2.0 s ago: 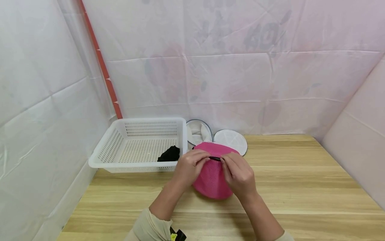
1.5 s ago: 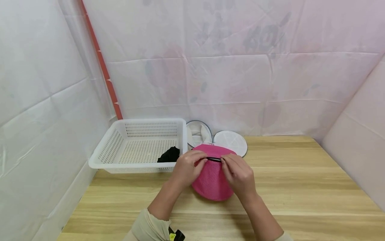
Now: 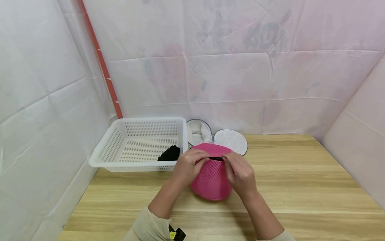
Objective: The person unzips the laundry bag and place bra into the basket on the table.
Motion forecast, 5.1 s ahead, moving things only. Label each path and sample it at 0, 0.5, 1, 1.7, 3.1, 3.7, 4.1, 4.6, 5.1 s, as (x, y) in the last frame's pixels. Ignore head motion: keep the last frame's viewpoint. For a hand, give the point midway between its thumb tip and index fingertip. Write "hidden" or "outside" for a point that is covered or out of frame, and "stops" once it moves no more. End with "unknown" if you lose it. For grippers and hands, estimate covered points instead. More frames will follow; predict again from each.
right hand: (230, 159) (228, 160) (224, 161) (223, 162) (229, 159) (225, 160) stops

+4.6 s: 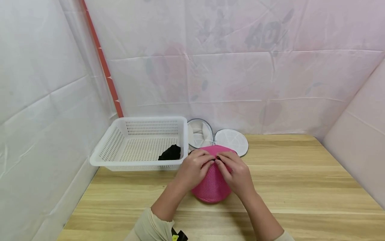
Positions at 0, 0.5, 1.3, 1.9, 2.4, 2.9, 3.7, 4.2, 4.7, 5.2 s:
right hand: (223, 161) (224, 160) (231, 157) (227, 158) (225, 160) (229, 159) (227, 159) (224, 161) (225, 160) (228, 158)

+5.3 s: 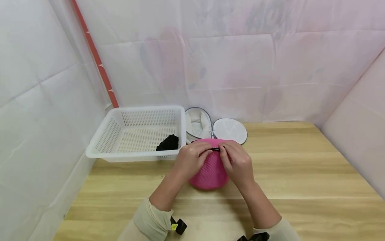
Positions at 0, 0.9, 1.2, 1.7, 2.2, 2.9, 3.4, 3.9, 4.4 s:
left hand: (219, 150) (214, 145) (212, 144) (220, 149) (221, 152) (218, 149) (215, 146) (219, 148) (222, 151)

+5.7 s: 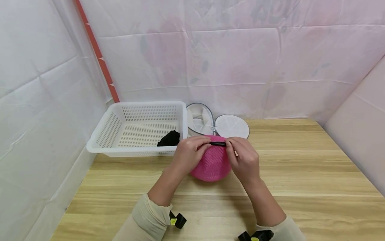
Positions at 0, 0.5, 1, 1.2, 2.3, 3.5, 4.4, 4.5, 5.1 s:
left hand: (218, 144) (223, 147) (222, 149) (220, 150) (216, 145) (224, 150) (221, 148) unknown
right hand: (234, 142) (229, 144) (227, 146) (227, 146) (233, 143) (227, 147) (236, 142) stops

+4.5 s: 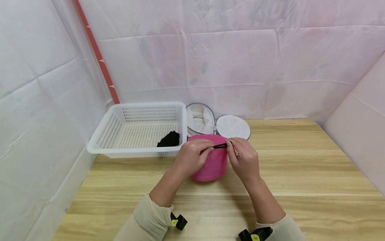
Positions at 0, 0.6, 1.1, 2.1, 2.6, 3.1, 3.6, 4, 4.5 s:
right hand: (235, 142) (237, 142) (236, 143) (233, 144) (224, 151) (226, 151) (238, 138) (249, 137) (250, 137)

